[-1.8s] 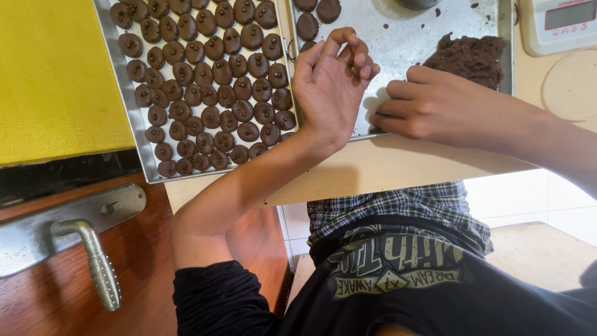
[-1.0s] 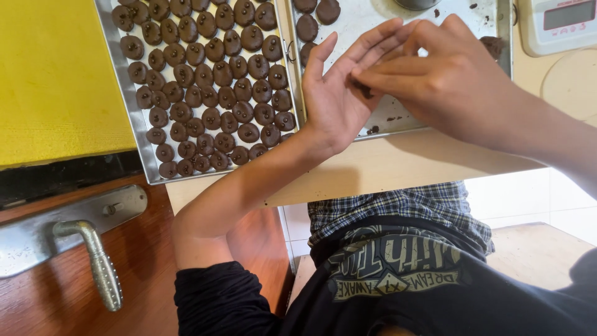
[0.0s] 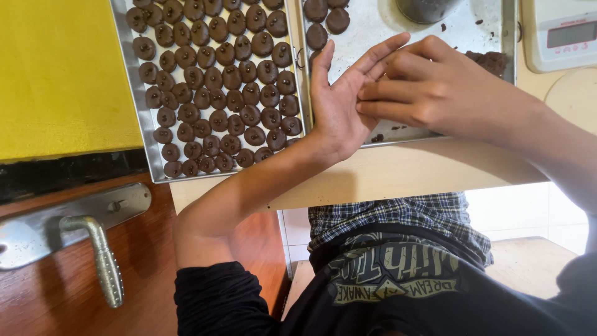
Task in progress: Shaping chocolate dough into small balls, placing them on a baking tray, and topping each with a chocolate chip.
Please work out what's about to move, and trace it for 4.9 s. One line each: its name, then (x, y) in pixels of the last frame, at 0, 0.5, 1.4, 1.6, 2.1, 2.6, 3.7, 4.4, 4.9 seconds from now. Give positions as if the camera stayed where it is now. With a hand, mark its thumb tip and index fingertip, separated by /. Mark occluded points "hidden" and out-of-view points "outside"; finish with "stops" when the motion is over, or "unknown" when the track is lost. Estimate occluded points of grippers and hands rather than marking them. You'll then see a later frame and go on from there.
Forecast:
left hand: (330, 41)/(406, 37) (309, 42)/(383, 30) (318, 41)/(402, 32) (320, 41)/(406, 33) (325, 40)/(410, 37) (334, 39)/(417, 43) (332, 41)/(411, 41) (330, 36)/(409, 37) (332, 39)/(412, 42)
right hand: (379, 104)/(363, 99) (360, 106)/(364, 79) (366, 106)/(351, 102) (364, 100)/(357, 99) (371, 99)/(358, 100) (376, 91)/(373, 90) (367, 114)/(363, 107) (369, 106)/(359, 101) (370, 107)/(359, 106)

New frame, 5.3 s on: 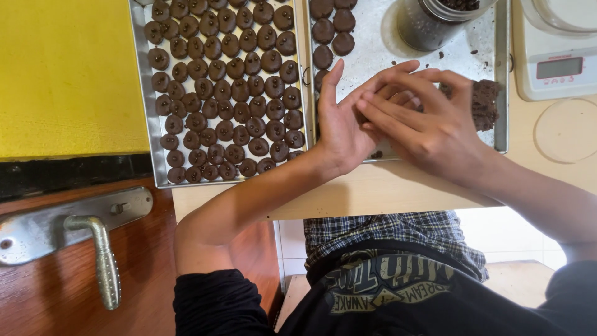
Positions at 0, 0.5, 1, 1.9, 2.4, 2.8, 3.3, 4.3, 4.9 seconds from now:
chocolate dough ball: hidden (368, 124) (367, 122) (364, 119) (370, 125) (374, 130) (380, 136) (342, 68) (341, 67)
left hand: (340, 61)/(410, 66) (327, 56)/(417, 54) (342, 60)/(423, 68) (333, 59)/(402, 64) (341, 63)/(416, 48) (350, 71)/(395, 39) (339, 60)/(421, 55) (409, 159)/(429, 162) (403, 153)/(422, 160)
right hand: (369, 118)/(363, 104) (366, 179)/(353, 144) (358, 146)/(362, 92) (411, 148)/(396, 58) (341, 191)/(313, 95) (372, 187)/(359, 70) (389, 143)/(397, 139) (346, 75)/(346, 57) (352, 73)/(342, 66)

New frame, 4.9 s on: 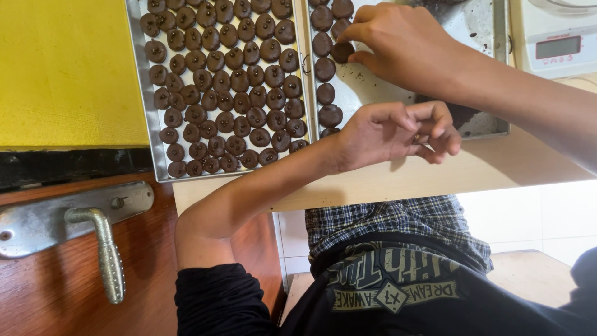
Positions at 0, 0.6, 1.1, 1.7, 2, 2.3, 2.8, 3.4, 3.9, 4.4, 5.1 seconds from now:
chocolate dough ball: hidden hidden hidden hidden hidden (391, 80) (353, 68) (347, 66) stops
left hand: (411, 130)/(430, 137) (325, 18)/(346, 31) (316, 26)/(346, 37) (322, 31)/(350, 40) (326, 32)/(354, 40) (324, 33)/(360, 24) (332, 30)/(386, 20) (325, 29)/(377, 19) stops
right hand: (354, 58)/(343, 52) (435, 123)/(423, 99) (435, 113)/(440, 126) (432, 109)/(439, 128) (429, 102)/(433, 119) (383, 74)/(397, 74) (369, 86)/(379, 48) (438, 121)/(431, 130) (442, 107)/(437, 123) (437, 109)/(442, 124) (446, 112)/(440, 121)

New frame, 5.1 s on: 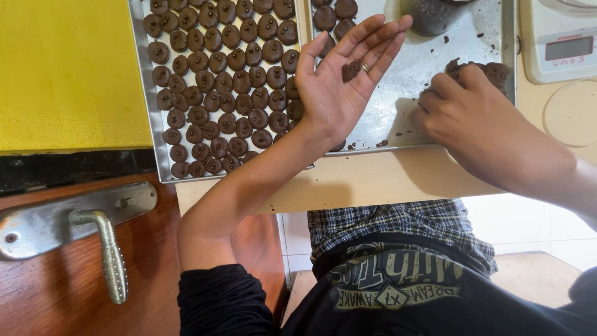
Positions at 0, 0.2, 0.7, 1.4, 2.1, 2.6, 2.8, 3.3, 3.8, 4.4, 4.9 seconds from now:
chocolate dough ball: (351, 71) (350, 71) (350, 71) (353, 72) (352, 71) (354, 72) (353, 72) (360, 78) (357, 83) stops
small pinch of chocolate dough: hidden hidden hidden hidden (401, 92) (400, 74) (398, 71) hidden hidden hidden hidden
left hand: (328, 33)/(380, 22) (328, 31)/(380, 23) (327, 32)/(379, 24) (332, 35)/(381, 24) (330, 34)/(380, 25) (333, 35)/(384, 24) (332, 35)/(384, 24) (344, 34)/(401, 31) (348, 31)/(413, 29) (337, 28)/(407, 21) (326, 30)/(407, 17)
right hand: (451, 117)/(446, 126) (444, 116)/(451, 137) (437, 114)/(450, 141) (432, 105)/(433, 130) (406, 97)/(403, 92) (403, 62)/(398, 61) (397, 59)/(396, 59) (420, 40)/(380, 58) (377, 61)/(362, 74) (362, 68)/(357, 79) (367, 75)/(352, 73)

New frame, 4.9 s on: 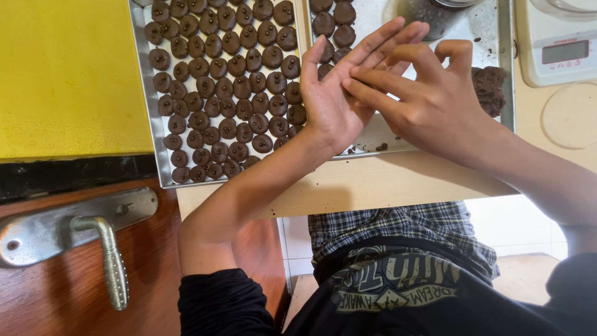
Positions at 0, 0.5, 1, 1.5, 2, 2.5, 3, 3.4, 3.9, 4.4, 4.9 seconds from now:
chocolate dough ball: (354, 91) (354, 91) (354, 95) (354, 99) (354, 103) (358, 97) (364, 90) (367, 74) (356, 80) (346, 85) (346, 86)
left hand: (324, 36)/(403, 23) (327, 32)/(410, 25) (330, 34)/(401, 24) (324, 35)/(393, 21) (337, 31)/(419, 29) (333, 42)/(398, 35) (319, 33)/(405, 14) (320, 32)/(406, 27) (314, 32)/(405, 23) (307, 34)/(384, 21) (312, 35)/(386, 23)
right hand: (365, 80)/(350, 78) (365, 72)/(354, 78) (356, 96)/(347, 95) (347, 115)/(332, 96) (370, 97)/(355, 95) (350, 150)/(332, 91) (390, 136)/(366, 92) (368, 102)/(362, 51) (380, 140)/(345, 97) (430, 98)/(431, 83) (437, 98)/(456, 124)

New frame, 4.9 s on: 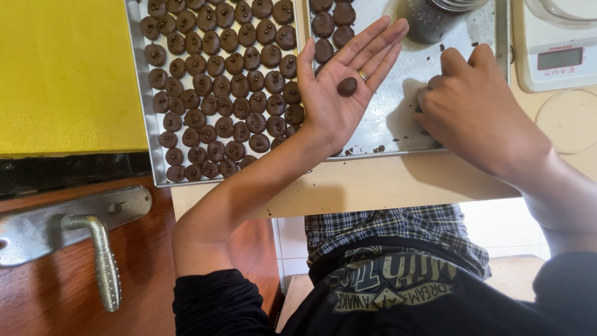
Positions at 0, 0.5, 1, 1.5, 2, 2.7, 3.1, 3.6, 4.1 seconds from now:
small pinch of chocolate dough: hidden hidden (401, 106) (404, 80) (403, 77) (391, 81) (388, 90) hidden hidden
left hand: (313, 35)/(388, 24) (313, 35)/(390, 25) (310, 33)/(383, 22) (306, 37)/(377, 23) (308, 35)/(379, 24) (309, 37)/(382, 23) (316, 36)/(390, 27) (325, 33)/(402, 28) (318, 37)/(397, 30)
right hand: (437, 101)/(455, 127) (453, 101)/(448, 132) (429, 99)/(430, 110) (407, 90)/(406, 78) (395, 79)/(410, 74) (386, 75)/(381, 71) (393, 54)/(382, 71) (369, 75)/(369, 80) (369, 85)/(353, 92)

